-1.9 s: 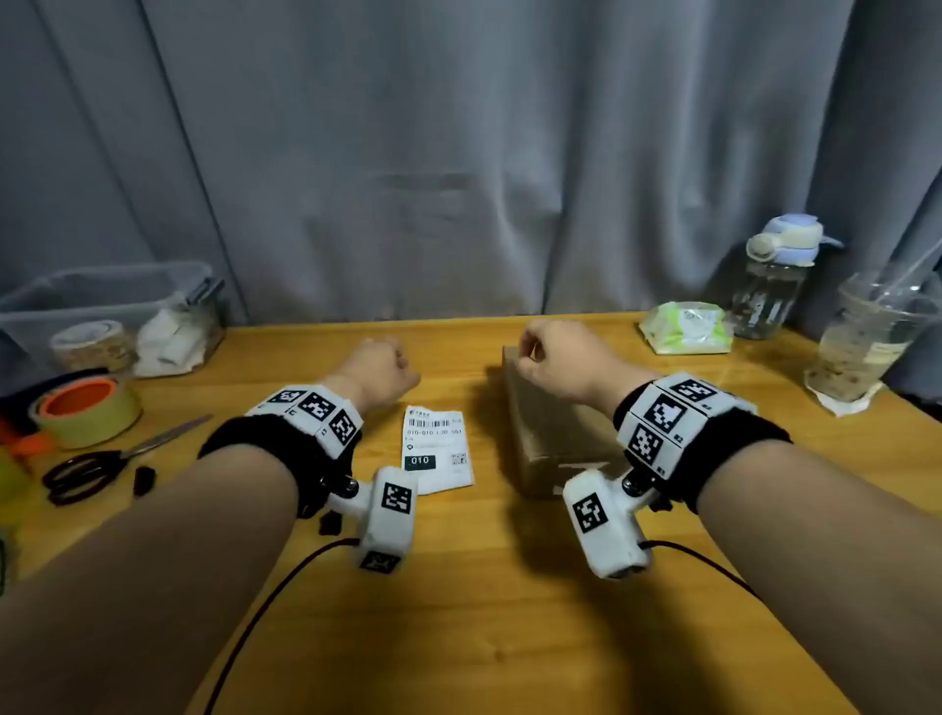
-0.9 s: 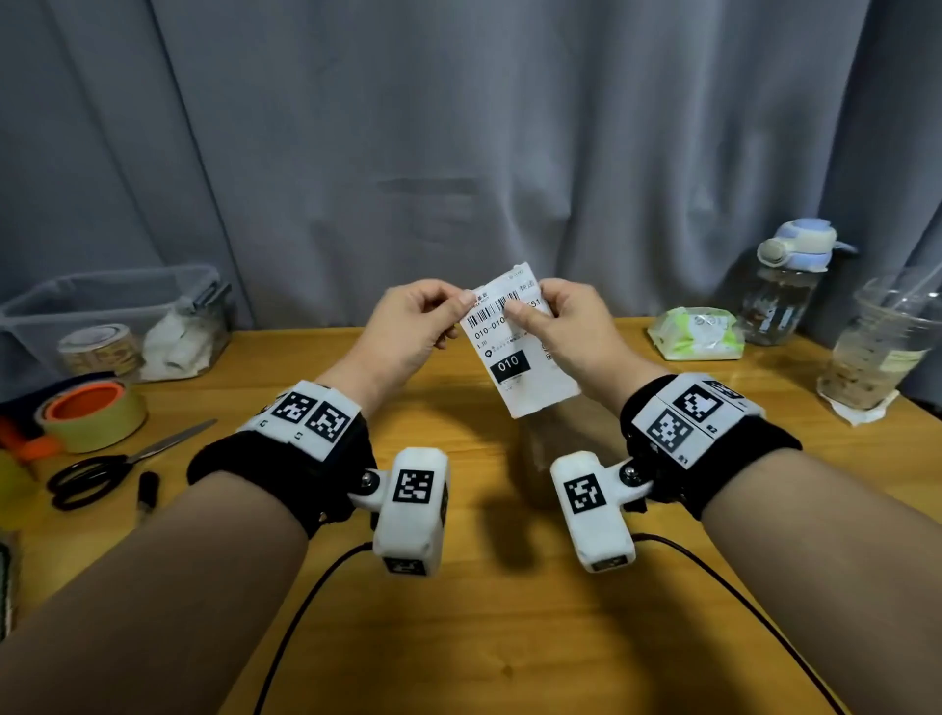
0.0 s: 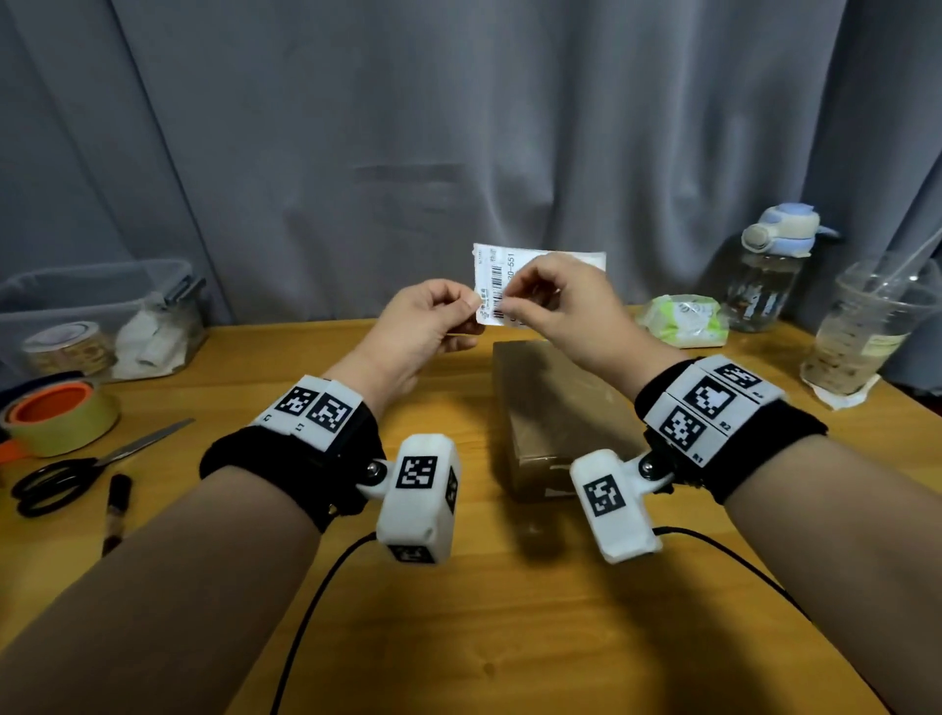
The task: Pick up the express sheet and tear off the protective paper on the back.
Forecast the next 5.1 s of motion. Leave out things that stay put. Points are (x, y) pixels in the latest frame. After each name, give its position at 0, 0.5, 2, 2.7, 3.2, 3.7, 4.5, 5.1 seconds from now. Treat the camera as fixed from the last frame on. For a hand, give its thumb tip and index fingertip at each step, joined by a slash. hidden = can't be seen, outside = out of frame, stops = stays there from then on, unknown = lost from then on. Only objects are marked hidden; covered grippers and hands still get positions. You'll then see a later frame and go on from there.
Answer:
white printed shipping label: (530, 280) (478, 295) (489, 286) (486, 286) (497, 283) (500, 289) (512, 304) (511, 298)
left hand: (479, 297)/(483, 304) (482, 292)/(493, 299) (504, 301)/(511, 308) (505, 298)/(512, 306) (511, 311)/(515, 317) stops
right hand: (497, 303)/(505, 298) (494, 307)/(492, 301) (509, 307)/(505, 302) (510, 303)/(504, 301) (513, 302)/(513, 313) (508, 315)/(510, 319) (518, 323)/(516, 335) (513, 325)/(513, 327)

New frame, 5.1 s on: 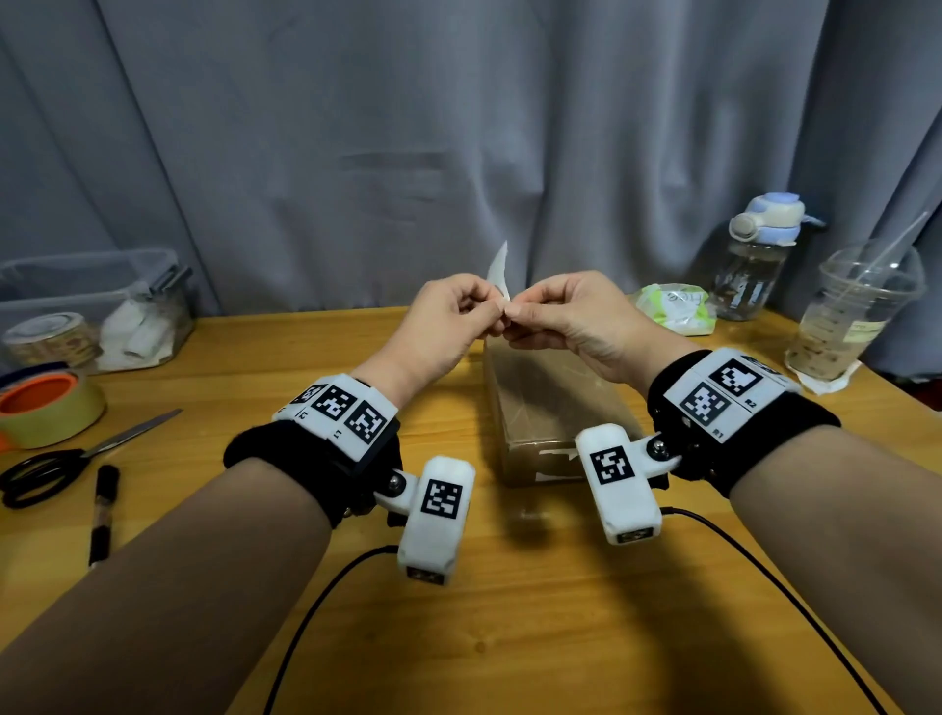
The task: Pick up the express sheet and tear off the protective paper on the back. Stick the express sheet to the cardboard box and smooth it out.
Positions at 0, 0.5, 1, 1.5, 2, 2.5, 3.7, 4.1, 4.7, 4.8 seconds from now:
white printed shipping label: (500, 283) (505, 299) (498, 309) (507, 330) (503, 335) (507, 335) (517, 324) (516, 335) (519, 310) (519, 310)
white label backing paper: hidden hidden hidden (496, 353) (491, 355) (495, 351) (492, 345) (491, 353) (504, 299) (503, 300)
left hand: (503, 301)/(506, 307) (502, 309)/(502, 318) (511, 318)/(503, 325) (502, 324)/(501, 334) (501, 327)/(499, 333) (513, 303)/(506, 316) (505, 295)/(503, 303) (508, 302)/(510, 312) (503, 288)/(506, 299) (500, 288)/(504, 297)
right hand: (503, 311)/(502, 313) (509, 322)/(508, 323) (507, 333)/(506, 333) (517, 326)/(506, 328) (499, 317)/(501, 321) (507, 318)/(507, 320) (512, 305)/(515, 307) (503, 292)/(504, 296) (522, 269)/(509, 293) (514, 278)/(507, 302)

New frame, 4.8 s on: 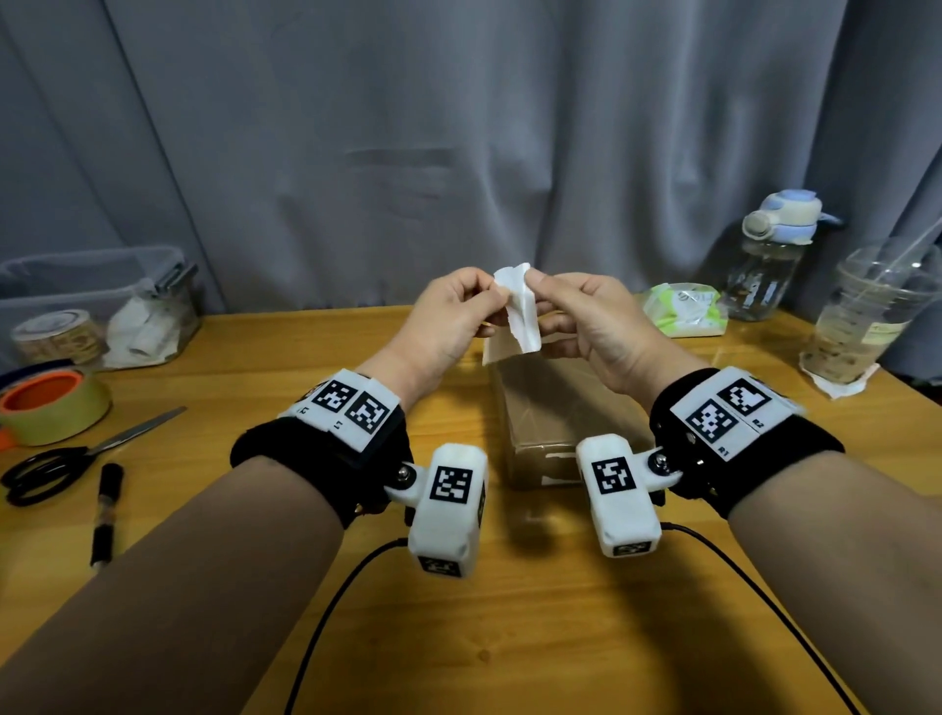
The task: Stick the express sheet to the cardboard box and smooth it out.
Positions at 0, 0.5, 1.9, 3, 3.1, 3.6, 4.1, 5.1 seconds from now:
white printed shipping label: (525, 310) (529, 300) (538, 278) (527, 286) (528, 287) (541, 304) (526, 309) (536, 312)
white label backing paper: (509, 299) (508, 290) (509, 275) (488, 282) (488, 284) (497, 307) (494, 317) (483, 323)
left hand: (506, 287)/(511, 296) (515, 290)/(509, 303) (497, 274)/(500, 280) (478, 280)/(482, 296) (475, 282)/(477, 297) (485, 293)/(482, 295) (507, 292)/(485, 252) (470, 312)/(463, 280)
right hand: (521, 277)/(513, 302) (530, 289)/(529, 294) (545, 268)/(538, 276) (531, 280)/(536, 296) (531, 282)/(536, 295) (543, 301)/(538, 277) (519, 286)/(519, 303) (554, 275)/(556, 298)

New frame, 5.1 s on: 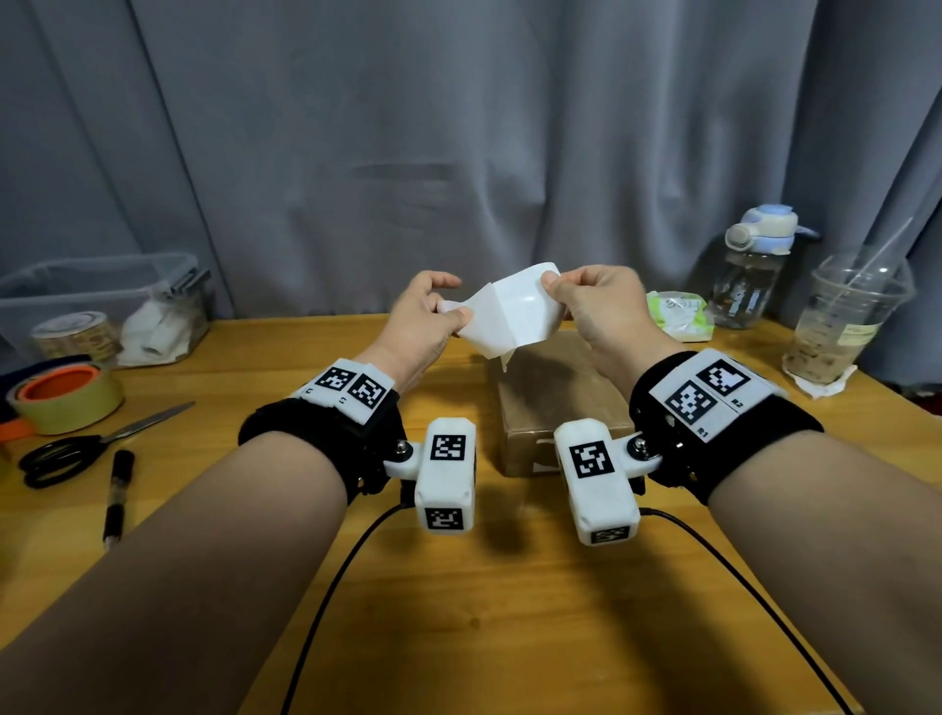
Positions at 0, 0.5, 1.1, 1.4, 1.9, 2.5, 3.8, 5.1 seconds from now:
white printed shipping label: (527, 305) (522, 296) (545, 283) (540, 296) (526, 310) (527, 311) (525, 325) (548, 337)
white label backing paper: (478, 318) (462, 310) (472, 295) (471, 323) (449, 333) (441, 338) (410, 435) (440, 427)
left hand: (466, 307)/(461, 278) (445, 302)/(440, 280) (464, 287)/(443, 280) (474, 323)/(454, 307) (446, 335)/(410, 314) (426, 343)/(395, 324) (467, 419)/(442, 417) (522, 337)/(523, 342)
right hand: (543, 272)/(545, 292) (547, 267)/(550, 291) (579, 254)/(574, 281) (568, 262)/(569, 288) (557, 274)/(559, 297) (565, 273)/(567, 296) (544, 298)/(545, 320) (551, 360)/(552, 339)

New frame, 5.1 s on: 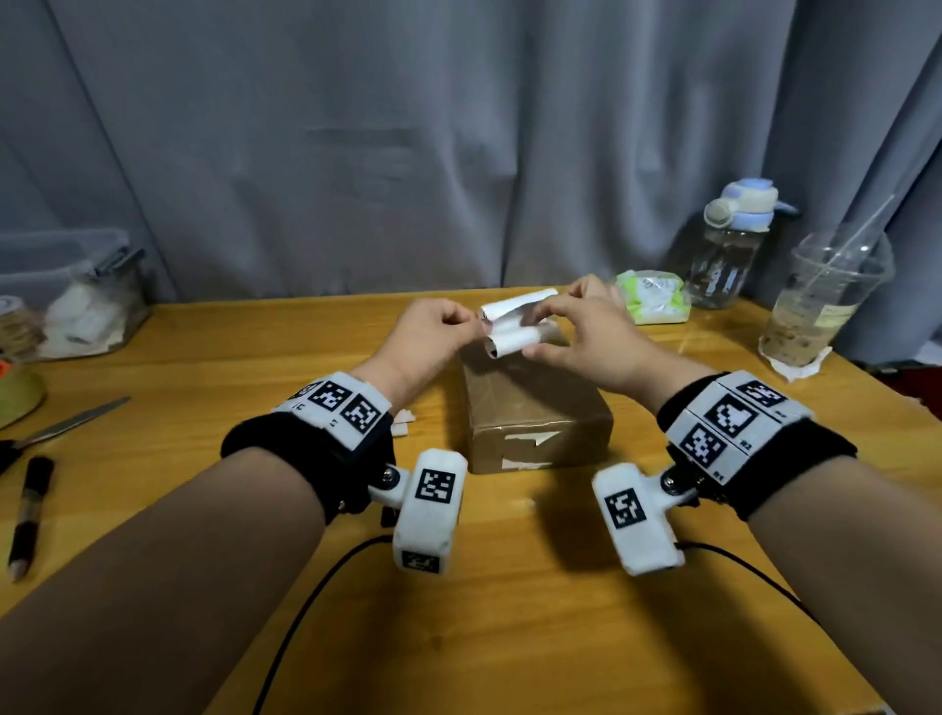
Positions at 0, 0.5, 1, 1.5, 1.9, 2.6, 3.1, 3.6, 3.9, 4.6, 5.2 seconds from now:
white printed shipping label: (518, 323) (514, 336) (516, 352) (518, 351) (516, 349) (522, 358) stops
left hand: (490, 323)/(490, 329) (490, 336)/(487, 337) (487, 342)/(484, 341) (495, 344)/(492, 345) (500, 340)/(496, 347) (503, 356)/(452, 308) (501, 357)/(453, 299) (533, 373)/(491, 303) (535, 386)/(504, 313) (510, 411)/(524, 383) (511, 383)/(508, 387)
right hand: (522, 348)/(523, 325) (528, 365)/(529, 356) (532, 378)/(527, 376) (528, 378)/(522, 376) (529, 377)/(523, 375) (557, 329)/(535, 360) (568, 334)/(568, 356) (533, 371)/(530, 358) (539, 388)/(532, 360) (557, 407)/(534, 379) (564, 391)/(550, 381)

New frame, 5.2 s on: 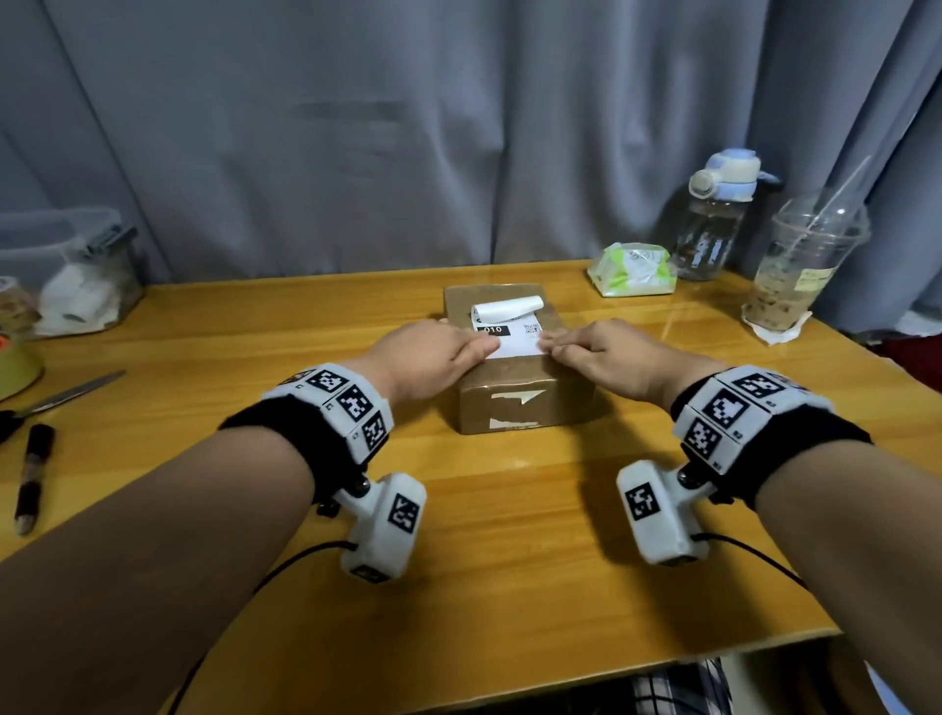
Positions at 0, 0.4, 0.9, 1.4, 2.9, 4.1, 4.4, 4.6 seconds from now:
left hand: (496, 344)/(495, 352) (511, 339)/(513, 337) (505, 339)/(501, 317) (505, 324)/(495, 297) (476, 304)/(473, 288) (485, 306)/(476, 285) (480, 305)/(473, 274) (504, 317)/(503, 290)
right hand: (547, 351)/(536, 345) (523, 340)/(509, 337) (520, 331)/(506, 332) (506, 315)/(494, 310) (510, 302)/(521, 282) (508, 300)/(501, 285) (524, 298)/(526, 279) (512, 308)/(504, 295)

